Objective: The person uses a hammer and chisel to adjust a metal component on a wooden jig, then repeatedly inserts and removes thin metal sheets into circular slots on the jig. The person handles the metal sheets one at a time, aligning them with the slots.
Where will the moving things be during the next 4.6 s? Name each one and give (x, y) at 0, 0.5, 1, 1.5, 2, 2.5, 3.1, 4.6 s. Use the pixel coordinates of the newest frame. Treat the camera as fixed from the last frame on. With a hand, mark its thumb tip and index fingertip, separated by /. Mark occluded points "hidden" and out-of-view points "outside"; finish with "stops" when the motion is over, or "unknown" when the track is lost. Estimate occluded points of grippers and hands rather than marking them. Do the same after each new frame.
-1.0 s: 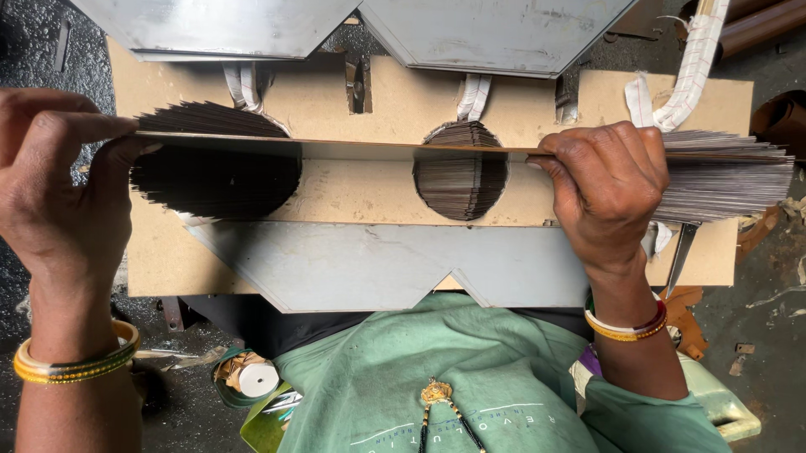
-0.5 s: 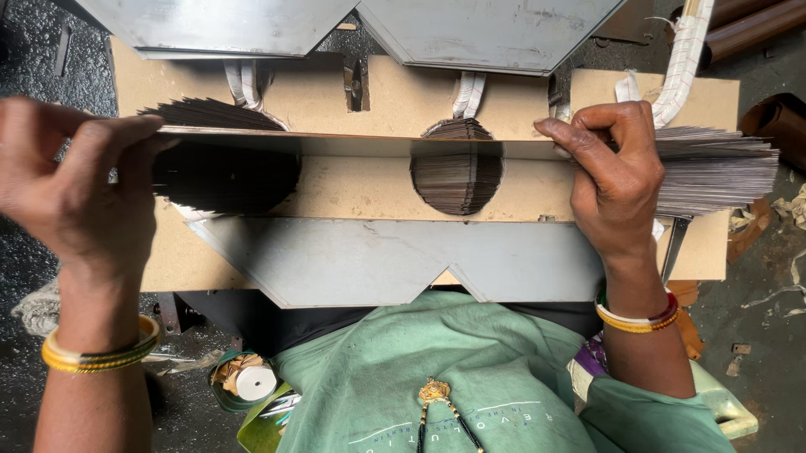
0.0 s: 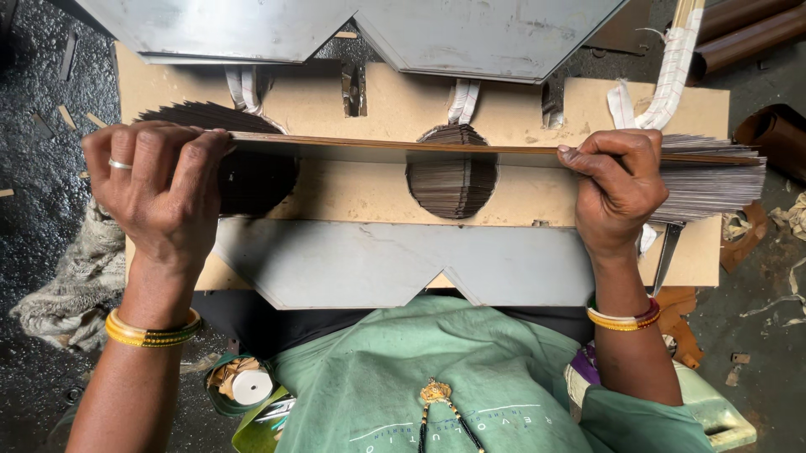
thin grey notched metal sheet: (438, 248) (438, 248) (434, 257) (426, 221) (422, 166) (404, 157) (433, 163) (446, 158)
left hand: (221, 140)/(218, 138) (200, 133)/(190, 129) (197, 265)/(190, 236) (102, 176)/(68, 170) (55, 92)/(19, 85) (33, 118)/(3, 119) (95, 174)/(87, 158) (178, 158)/(193, 140)
right hand: (566, 152)/(567, 160) (573, 153)/(574, 152) (556, 275)/(552, 264) (545, 240)/(548, 226) (537, 205)/(534, 197) (519, 169)/(524, 168) (529, 149)/(533, 149) (544, 167)/(546, 167)

